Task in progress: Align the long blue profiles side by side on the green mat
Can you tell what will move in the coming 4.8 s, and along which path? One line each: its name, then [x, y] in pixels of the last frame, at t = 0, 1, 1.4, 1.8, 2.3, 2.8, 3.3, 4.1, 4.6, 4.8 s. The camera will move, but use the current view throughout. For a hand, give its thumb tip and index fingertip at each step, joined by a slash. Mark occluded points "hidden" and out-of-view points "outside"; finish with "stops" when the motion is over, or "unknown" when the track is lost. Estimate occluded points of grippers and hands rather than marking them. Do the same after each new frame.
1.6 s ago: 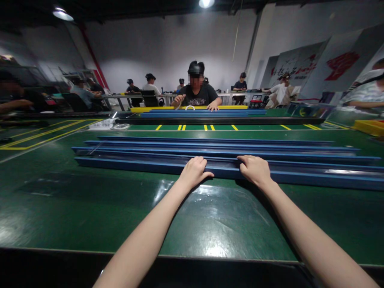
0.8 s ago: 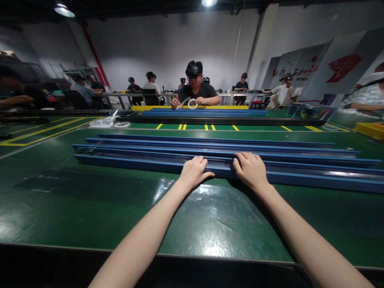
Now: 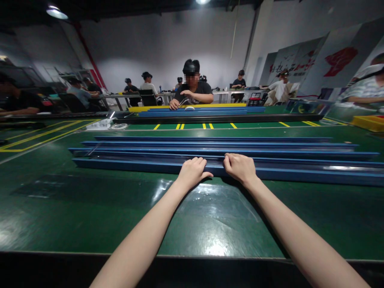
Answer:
long blue channel profile: [227, 166] [241, 168] stops
right hand: [226, 157]/[227, 162] [241, 157]/[241, 157] [228, 159]/[229, 159] [230, 159]/[230, 159] [235, 159]/[233, 159] stops

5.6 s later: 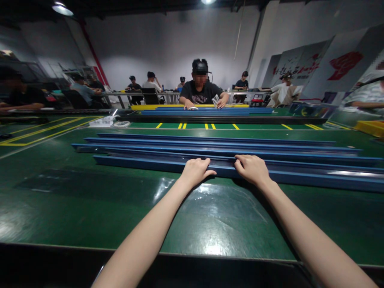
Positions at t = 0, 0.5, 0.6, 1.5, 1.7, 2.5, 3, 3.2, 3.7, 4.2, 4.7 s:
long blue channel profile: [245, 170] [246, 169] [246, 169] [254, 169] [255, 169] [256, 170] [256, 170] [256, 170] [258, 170] [264, 171] [264, 171]
right hand: [237, 160]/[235, 159] [237, 160]/[235, 159] [237, 160]/[235, 159] [246, 160]/[244, 158] [248, 160]/[246, 158] [229, 158]/[228, 156] [229, 159]/[228, 158] [229, 159]/[228, 158] [234, 159]/[232, 158] [241, 160]/[238, 157] [241, 160]/[238, 158]

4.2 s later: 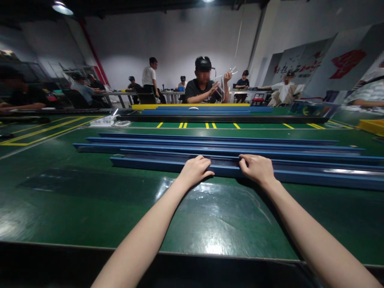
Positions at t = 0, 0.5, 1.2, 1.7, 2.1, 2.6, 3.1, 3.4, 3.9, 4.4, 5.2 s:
long blue channel profile: [265, 170] [265, 170] [265, 170] [265, 171] [265, 171] [265, 171] [265, 170] [266, 170] [274, 170] [276, 172] [277, 172]
right hand: [242, 160]/[240, 157] [242, 160]/[239, 157] [242, 160]/[239, 157] [242, 160]/[239, 157] [242, 160]/[239, 157] [242, 160]/[239, 158] [243, 160]/[239, 158] [244, 160]/[241, 158] [253, 159]/[251, 159] [232, 157]/[233, 159] [234, 158]/[232, 159]

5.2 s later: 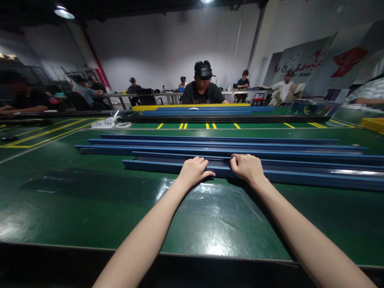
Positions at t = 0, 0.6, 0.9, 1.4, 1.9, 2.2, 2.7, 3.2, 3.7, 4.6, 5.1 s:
long blue channel profile: [278, 172] [289, 174] [290, 174] [289, 174] [289, 174] [289, 174] [288, 174] [290, 174] [290, 174] [292, 174] [296, 175]
right hand: [234, 158]/[233, 159] [248, 159]/[246, 159] [248, 159]/[246, 159] [248, 159]/[246, 158] [248, 159]/[246, 159] [248, 159]/[246, 159] [246, 159]/[246, 160] [230, 159]/[232, 159] [224, 161]/[228, 162] [230, 161]/[231, 162] [238, 161]/[237, 160]

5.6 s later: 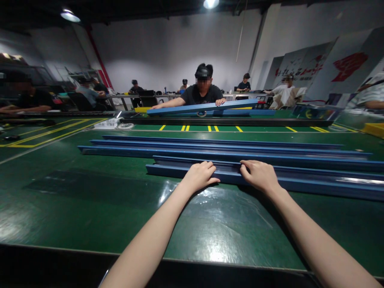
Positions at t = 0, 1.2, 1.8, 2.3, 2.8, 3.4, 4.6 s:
long blue channel profile: [299, 180] [293, 180] [279, 178] [272, 177] [275, 179] [274, 180] [271, 180]
left hand: [219, 182]/[213, 173] [205, 179]/[203, 172] [196, 180]/[193, 170] [189, 178]/[188, 169] [187, 177]/[186, 168] [187, 175]/[186, 168] [174, 174]/[168, 172]
right hand: [242, 166]/[240, 164] [241, 166]/[239, 165] [234, 165]/[236, 160] [202, 172]/[202, 171] [203, 178]/[200, 171] [204, 179]/[200, 171] [208, 176]/[202, 174]

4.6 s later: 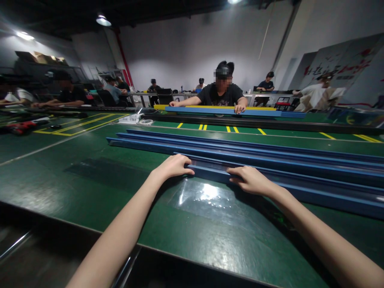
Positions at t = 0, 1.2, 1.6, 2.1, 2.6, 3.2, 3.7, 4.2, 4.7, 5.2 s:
long blue channel profile: [313, 193] [295, 188] [290, 188] [288, 189] [291, 190] [292, 191] [290, 190] [290, 190] [289, 190] [281, 188]
left hand: [194, 173]/[188, 170] [186, 173]/[183, 170] [182, 172]/[181, 169] [181, 172]/[179, 169] [182, 173]/[180, 166] [182, 173]/[179, 167] [181, 172]/[175, 166] [181, 173]/[174, 166] [182, 173]/[176, 169] [182, 173]/[177, 168]
right hand: [231, 180]/[224, 176] [226, 180]/[223, 176] [209, 177]/[208, 176] [204, 178]/[203, 175] [204, 179]/[202, 174] [204, 178]/[202, 174] [205, 174]/[203, 175] [204, 174]/[204, 176] [204, 177]/[201, 174] [200, 175]/[202, 176]

